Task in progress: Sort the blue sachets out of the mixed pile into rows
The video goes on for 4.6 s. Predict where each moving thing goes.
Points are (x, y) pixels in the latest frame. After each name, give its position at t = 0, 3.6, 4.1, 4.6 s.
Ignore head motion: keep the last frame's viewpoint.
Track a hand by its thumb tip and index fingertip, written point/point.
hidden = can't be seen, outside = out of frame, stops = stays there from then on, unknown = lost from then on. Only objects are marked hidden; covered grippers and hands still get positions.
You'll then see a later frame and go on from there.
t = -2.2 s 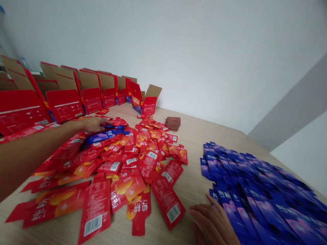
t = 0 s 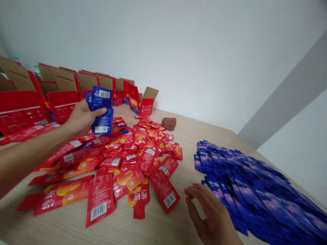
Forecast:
bunch of blue sachets: (101, 110) hidden (178, 215) (168, 189)
right hand: (189, 196)/(183, 192) (250, 154)/(256, 152) (191, 196)/(184, 196) (203, 190)/(201, 197)

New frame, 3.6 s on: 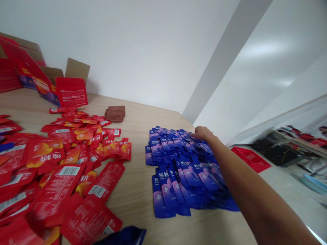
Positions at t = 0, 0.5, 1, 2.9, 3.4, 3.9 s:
blue sachet: hidden hidden (127, 236) (190, 141) hidden hidden
right hand: (191, 134)/(194, 131) outside (138, 236)/outside (185, 135)/(189, 132) (176, 131)/(179, 126) outside

